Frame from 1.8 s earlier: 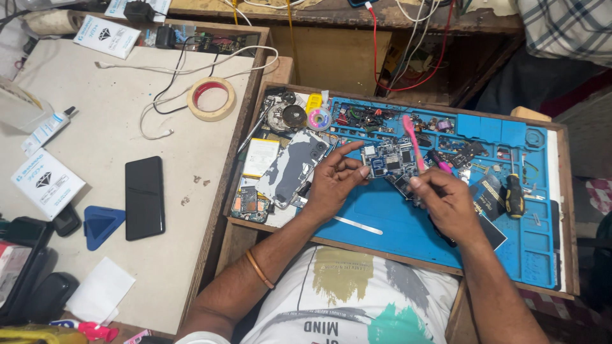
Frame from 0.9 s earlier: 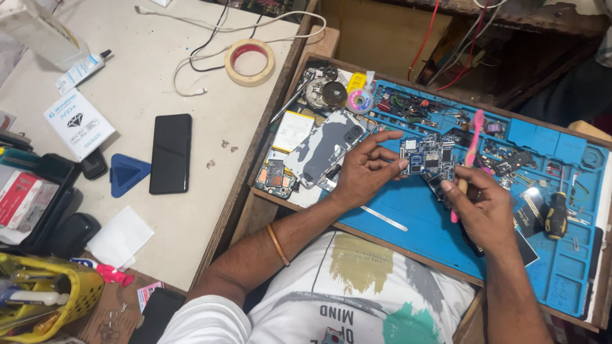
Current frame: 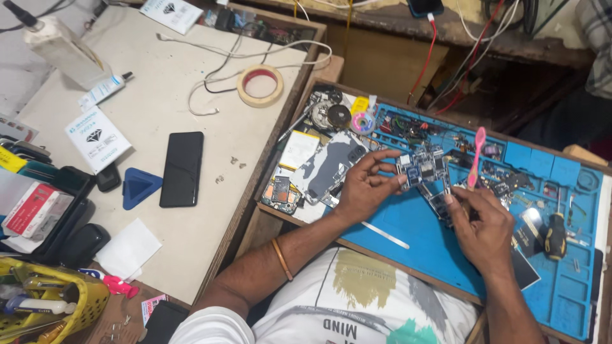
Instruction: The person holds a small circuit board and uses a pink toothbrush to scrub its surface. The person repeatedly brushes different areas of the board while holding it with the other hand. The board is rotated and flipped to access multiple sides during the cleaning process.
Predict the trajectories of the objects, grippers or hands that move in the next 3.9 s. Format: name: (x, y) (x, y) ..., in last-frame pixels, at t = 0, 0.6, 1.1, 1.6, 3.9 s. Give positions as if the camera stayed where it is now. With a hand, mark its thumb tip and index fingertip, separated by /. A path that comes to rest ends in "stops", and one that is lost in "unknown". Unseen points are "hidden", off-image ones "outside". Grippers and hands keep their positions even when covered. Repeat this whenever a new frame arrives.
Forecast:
small blue circuit board: (424, 168) (427, 171) (431, 169) (409, 197) (409, 197)
pink toothbrush: (472, 179) (477, 177) (477, 179) (457, 200) (457, 203)
left hand: (403, 179)/(399, 152) (401, 180)/(400, 158) (407, 160)/(402, 140) unknown
right hand: (449, 198)/(456, 186) (455, 195)/(459, 185) (452, 202)/(456, 199) (433, 221)/(440, 217) (434, 225)/(439, 224)

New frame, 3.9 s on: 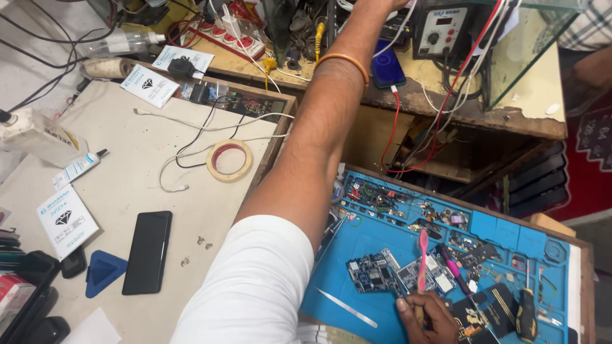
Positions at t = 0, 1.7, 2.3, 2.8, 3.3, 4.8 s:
small blue circuit board: (375, 271) (375, 270) (409, 277) (382, 285) (384, 277) (379, 277)
pink toothbrush: (422, 277) (423, 276) (445, 305) (425, 300) (430, 293) (413, 297)
right hand: (401, 302)/(407, 301) (403, 299)/(406, 299) (437, 318)/(433, 318) (407, 315)/(408, 313) (411, 309)/(412, 310) (399, 315)/(403, 316)

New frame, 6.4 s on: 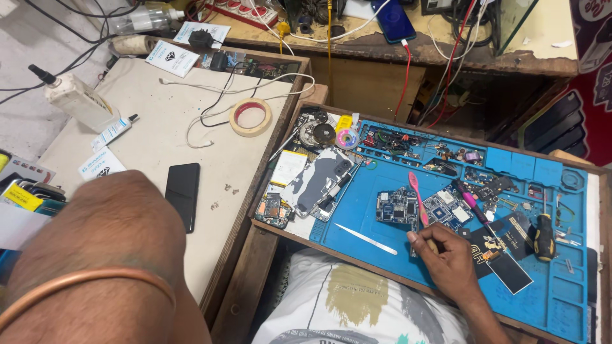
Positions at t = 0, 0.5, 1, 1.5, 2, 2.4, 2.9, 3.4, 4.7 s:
small blue circuit board: (398, 206) (403, 206) (407, 202) (410, 197) (409, 196) (382, 196) (391, 200) (392, 203) (397, 216)
pink toothbrush: (425, 219) (430, 217) (436, 215) (436, 213) (437, 207) (413, 205) (428, 213) (431, 211) (432, 209)
right hand: (412, 237)/(416, 243) (417, 236)/(420, 241) (425, 237)/(425, 246) (428, 229)/(424, 237) (432, 230)/(429, 231) (408, 230)/(407, 233) (415, 231)/(419, 229) (416, 227)/(421, 225) (412, 229)/(418, 224)

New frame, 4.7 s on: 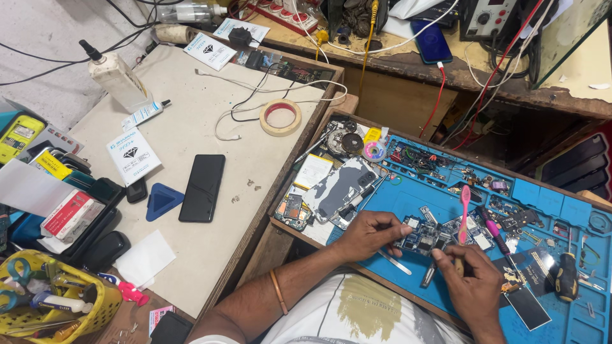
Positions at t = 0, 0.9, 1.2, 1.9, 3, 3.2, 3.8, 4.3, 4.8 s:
small blue circuit board: (425, 238) (419, 223) (423, 225) (404, 238) (405, 215) (417, 222) (426, 240) (423, 219) (423, 219)
pink toothbrush: (462, 236) (457, 236) (459, 234) (437, 237) (439, 228) (449, 238) (463, 227) (455, 236) (454, 235)
left hand: (405, 231)/(403, 240) (400, 221)/(398, 231) (403, 226)/(404, 228) (398, 262)/(428, 224) (380, 199)/(399, 197) (393, 206)/(405, 206) (404, 233)/(407, 239) (398, 216)/(400, 222) (400, 218)/(399, 226)
right hand: (439, 253)/(444, 249) (433, 256)/(439, 254) (436, 256)/(439, 253) (423, 263)/(424, 256) (421, 250)/(422, 249) (430, 255)/(434, 256) (446, 241)/(442, 244) (442, 250)/(438, 253) (442, 248)/(439, 256)

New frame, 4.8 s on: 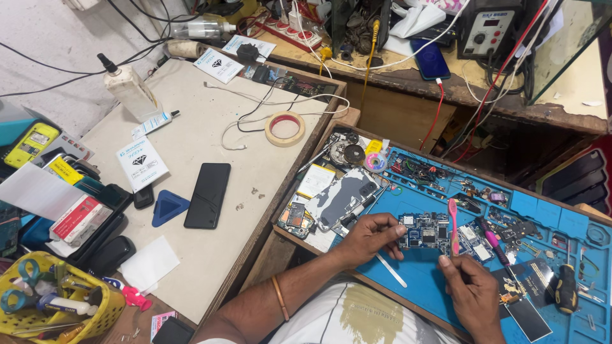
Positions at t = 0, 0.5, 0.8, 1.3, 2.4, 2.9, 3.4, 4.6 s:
small blue circuit board: (425, 231) (425, 231) (424, 232) (425, 233) (418, 221) stops
left hand: (402, 230)/(401, 237) (402, 228)/(402, 237) (402, 229)/(401, 240) (405, 239)/(402, 248) (397, 222)/(398, 232) (393, 217)/(400, 221) (388, 211)/(397, 224) (393, 219)/(400, 224)

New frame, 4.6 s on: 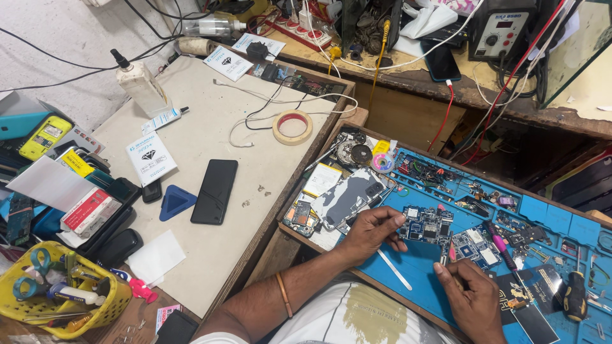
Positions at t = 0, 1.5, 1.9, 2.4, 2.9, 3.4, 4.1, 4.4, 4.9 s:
small blue circuit board: (427, 226) (424, 223) (423, 219) (423, 219) (432, 235) (434, 249) (416, 223) (412, 215) (414, 219)
pink toothbrush: (452, 253) (454, 256) (454, 253) (462, 250) (499, 250) (504, 249) (497, 248) (455, 251) (432, 256)
left hand: (400, 220)/(407, 226) (398, 219)/(402, 222) (396, 215)/(400, 216) (400, 219)/(403, 196) (407, 245)/(402, 229) (415, 278)/(428, 220) (414, 255)/(407, 197) (412, 245)/(401, 190) (413, 250)/(404, 192)
right hand: (438, 268)/(443, 277) (439, 271)/(444, 275) (433, 277)/(444, 271) (442, 270)/(449, 266) (476, 260)/(477, 246) (483, 261)/(482, 247) (482, 267)/(483, 245) (455, 272)/(461, 246) (440, 276)/(441, 251)

